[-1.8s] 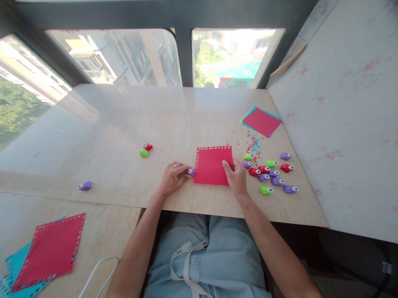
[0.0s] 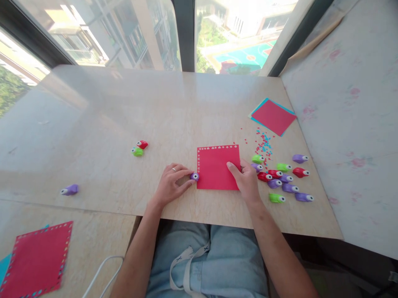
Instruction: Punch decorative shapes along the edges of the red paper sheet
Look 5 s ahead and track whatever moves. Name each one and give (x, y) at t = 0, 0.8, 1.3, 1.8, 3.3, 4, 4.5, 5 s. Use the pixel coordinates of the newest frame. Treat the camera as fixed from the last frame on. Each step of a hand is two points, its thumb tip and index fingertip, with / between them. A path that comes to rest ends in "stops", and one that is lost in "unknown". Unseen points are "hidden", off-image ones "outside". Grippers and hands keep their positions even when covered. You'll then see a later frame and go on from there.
left hand: (194, 180)/(194, 174) (194, 179)/(194, 173) (193, 180)/(194, 173) (194, 180)/(193, 171) (199, 176)/(184, 180) (196, 180)/(194, 177) (200, 178)/(188, 175) (201, 176)/(190, 176)

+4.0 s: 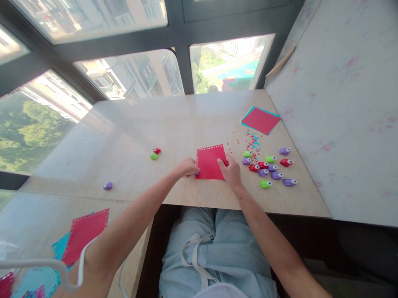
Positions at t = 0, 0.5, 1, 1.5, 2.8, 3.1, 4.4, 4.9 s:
purple craft punch: (197, 172) (196, 172) (197, 171) (191, 167) hidden hidden (241, 155) (241, 155)
left hand: (198, 173)/(196, 170) (201, 171)/(191, 169) (201, 169)/(194, 171) (193, 171)/(193, 167) (241, 155)/(242, 155) (240, 152)/(245, 153) (156, 161)/(148, 155) (157, 163)/(156, 156)

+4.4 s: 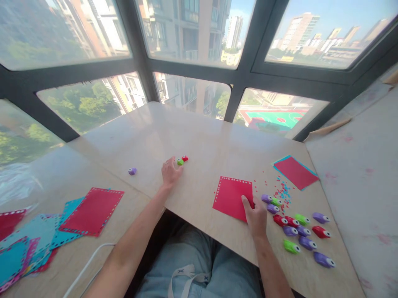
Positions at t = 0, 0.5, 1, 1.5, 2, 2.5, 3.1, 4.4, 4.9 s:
green craft punch: (180, 162) (182, 165) (192, 176) (205, 191) (207, 191) (210, 196) stops
left hand: (181, 166)/(176, 158) (181, 169)/(182, 162) (194, 178)/(195, 172) (201, 194)/(211, 188) (206, 195)/(210, 188) (209, 199)/(213, 194) (210, 199)/(213, 194) stops
right hand: (244, 196)/(245, 203) (245, 195)/(245, 199) (245, 195)/(246, 198) (247, 195)/(247, 200) (247, 196)/(245, 195) (246, 195)/(243, 195) stops

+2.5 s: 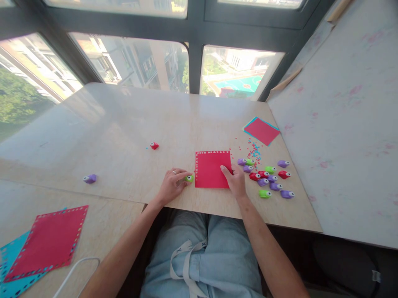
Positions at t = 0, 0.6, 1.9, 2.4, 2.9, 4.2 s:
left hand: (189, 181)/(192, 175) (190, 180)/(193, 175) (190, 181)/(192, 175) (193, 181)/(194, 174) (193, 178)/(192, 170) (191, 172)/(185, 180)

